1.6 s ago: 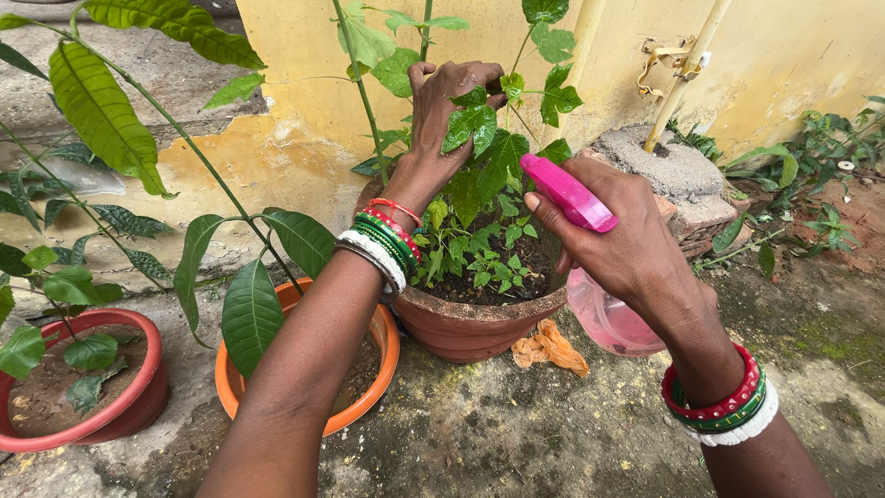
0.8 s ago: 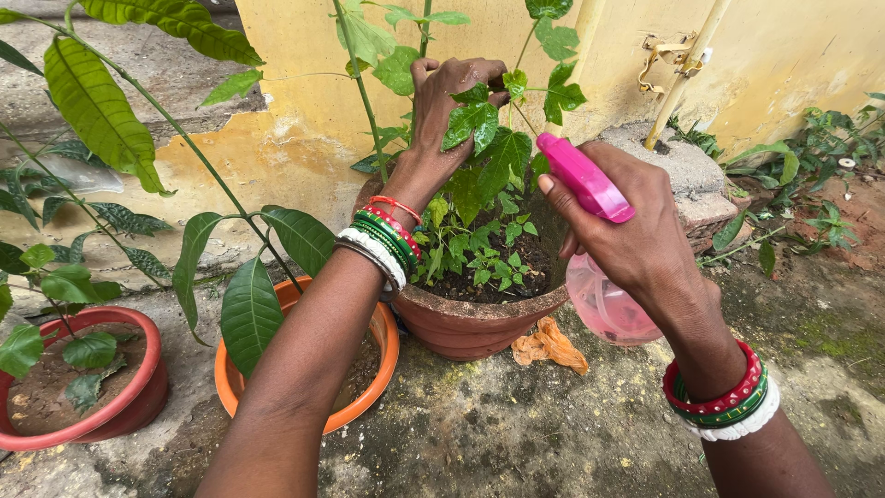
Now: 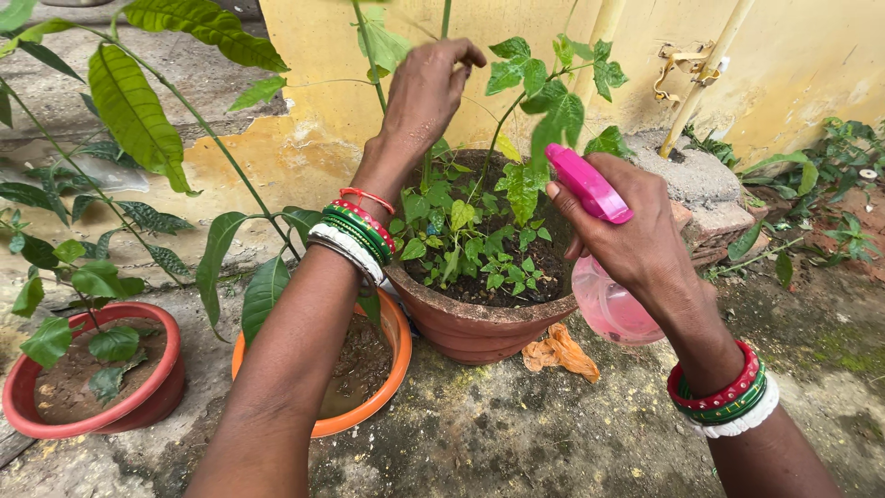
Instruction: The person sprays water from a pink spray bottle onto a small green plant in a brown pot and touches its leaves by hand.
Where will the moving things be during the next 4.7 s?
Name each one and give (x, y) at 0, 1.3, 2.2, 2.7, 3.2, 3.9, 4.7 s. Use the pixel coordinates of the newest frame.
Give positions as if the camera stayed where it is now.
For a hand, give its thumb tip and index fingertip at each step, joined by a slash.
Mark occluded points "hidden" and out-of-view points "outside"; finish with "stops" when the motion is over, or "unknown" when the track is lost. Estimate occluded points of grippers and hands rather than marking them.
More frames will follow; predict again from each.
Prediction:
pink spray bottle: (607, 255) (573, 249) (528, 248) (513, 250) (512, 250) (529, 261) (537, 259)
left hand: (464, 68)/(477, 61) (483, 144)/(473, 130) (465, 139)/(462, 133) (459, 133)/(459, 126) (455, 128)/(454, 119) (461, 131)/(461, 124) (463, 142)/(463, 133)
right hand: (550, 192)/(559, 179) (542, 184)/(547, 182) (503, 227)/(509, 179) (482, 228)/(482, 193) (484, 231)/(484, 193) (497, 241)/(497, 204) (507, 232)/(511, 187)

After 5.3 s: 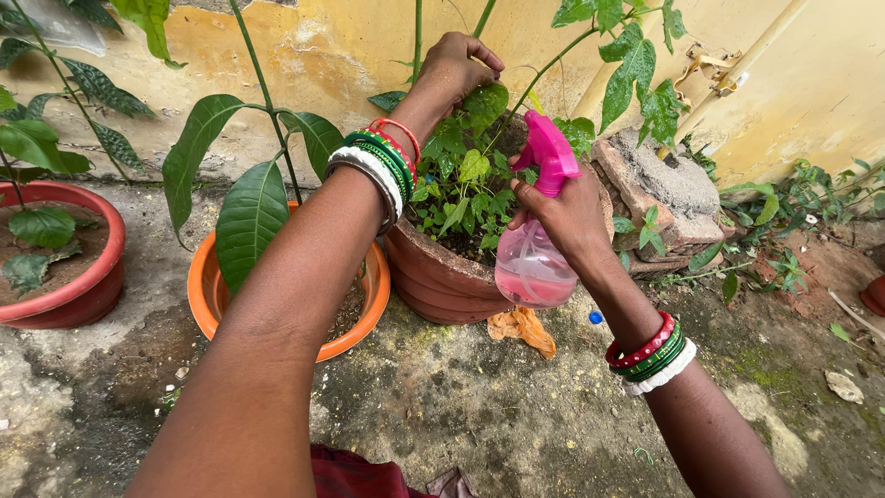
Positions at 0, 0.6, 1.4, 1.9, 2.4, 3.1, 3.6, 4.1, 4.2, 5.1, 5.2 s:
left hand: (496, 80)/(495, 70) (489, 82)/(491, 73) (489, 81)/(490, 72) (500, 82)/(500, 70) (498, 85)/(497, 73) (508, 94)/(508, 79) (527, 113)/(523, 96) (498, 73)/(503, 82) (493, 71)/(499, 80) stops

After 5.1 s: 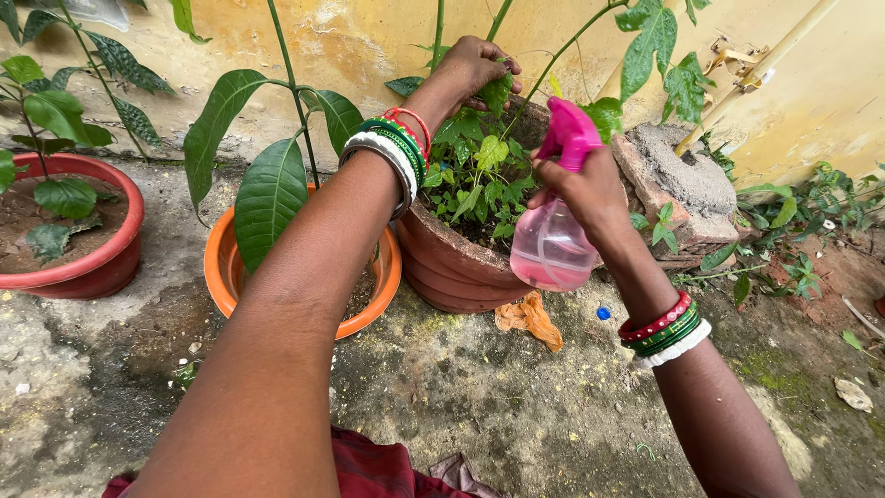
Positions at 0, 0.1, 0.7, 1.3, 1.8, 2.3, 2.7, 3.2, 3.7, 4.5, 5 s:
left hand: (509, 64)/(516, 71) (509, 66)/(516, 71) (504, 72)/(495, 75) (522, 50)/(515, 65) (513, 46)/(504, 54) (519, 67)/(510, 61) (523, 52)/(516, 73) (520, 30)/(517, 70) (522, 71)/(513, 75) (508, 54)/(495, 49) (510, 52)/(503, 56)
right hand: (539, 168)/(544, 141) (543, 168)/(548, 139) (540, 166)/(541, 145) (536, 165)/(536, 152) (532, 169)/(538, 157) (537, 170)/(541, 154) (535, 170)/(540, 148) (532, 172)/(535, 161) (540, 170)/(543, 157) (537, 170)/(538, 154) (532, 165)/(534, 154)

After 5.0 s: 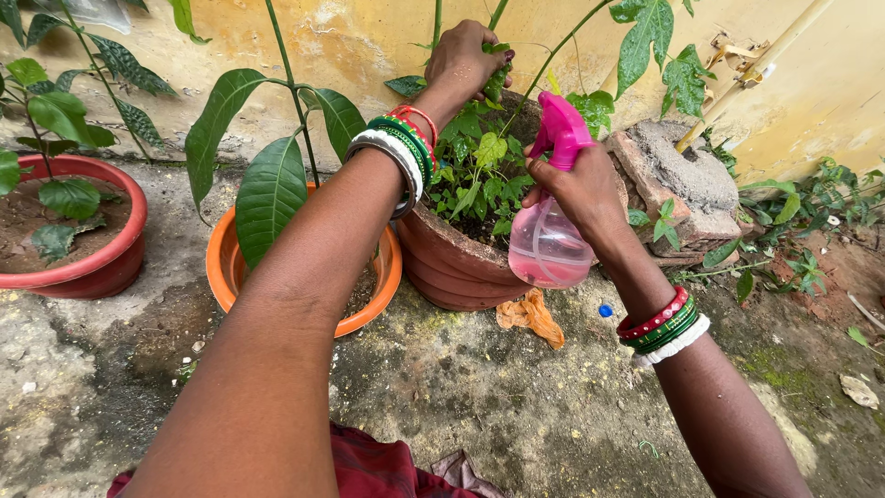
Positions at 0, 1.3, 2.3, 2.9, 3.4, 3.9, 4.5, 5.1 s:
pink spray bottle: (556, 198) (557, 200) (559, 200) (558, 201) (558, 200) (557, 202) (557, 201) (572, 208)
left hand: (509, 51)/(503, 55) (514, 55)/(503, 52) (537, 51)/(520, 87) (515, 27)/(512, 72) (515, 28)/(516, 78) (528, 12)/(514, 49) unknown
right hand: (532, 163)/(534, 153) (535, 167)/(538, 156) (536, 165)/(541, 154) (535, 162)/(544, 160) (536, 166)/(541, 160) (536, 169)/(540, 160) (534, 170)/(539, 161) (553, 179)/(564, 150)

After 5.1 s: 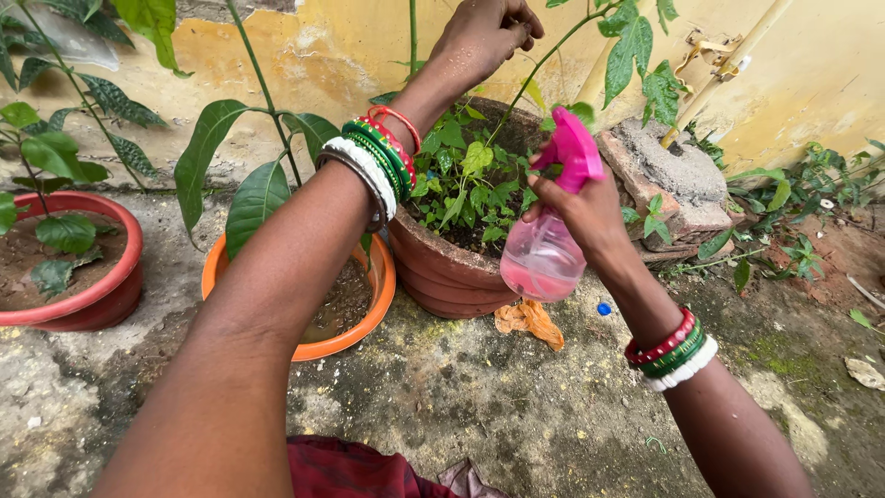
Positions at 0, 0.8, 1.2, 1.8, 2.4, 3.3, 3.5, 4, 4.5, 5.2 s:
pink spray bottle: (553, 210) (738, 185) (721, 186) (723, 191) (731, 194) (726, 202) stops
left hand: (525, 31)/(534, 34) outside outside (614, 79)/(625, 44) (616, 62)/(581, 67) (610, 41)/(595, 42) (606, 42)/(590, 41) (627, 47)/(613, 45) (622, 47)/(626, 39) (604, 28)/(606, 23)
right hand: (532, 183)/(541, 154) (733, 134)/(805, 33) (715, 142)/(763, 51) (708, 143)/(762, 48) (715, 147)/(756, 70) (705, 156)/(737, 74) (700, 154)/(734, 68) (697, 146)/(727, 65) (695, 139)/(719, 69) (699, 133)/(704, 94)

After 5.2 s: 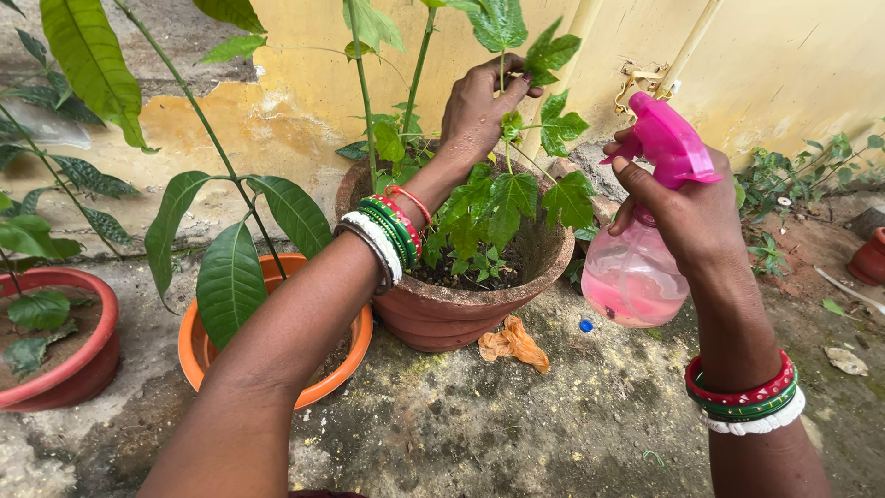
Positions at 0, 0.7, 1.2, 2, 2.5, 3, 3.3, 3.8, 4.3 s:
left hand: (530, 77)/(533, 71) (543, 88)/(535, 88) (542, 96)/(530, 95) (544, 96)/(532, 101) (545, 104)/(537, 112) (543, 103)/(535, 110) (543, 104)/(536, 111) (542, 107)/(532, 114) (545, 115)/(537, 111)
right hand: (618, 164)/(619, 128) (629, 149)/(623, 150) (634, 147)/(642, 142) (631, 153)/(638, 133) (628, 160)/(632, 151) (639, 155)/(645, 136) (636, 156)/(640, 157) (620, 163)/(624, 160) (614, 162)/(619, 154)

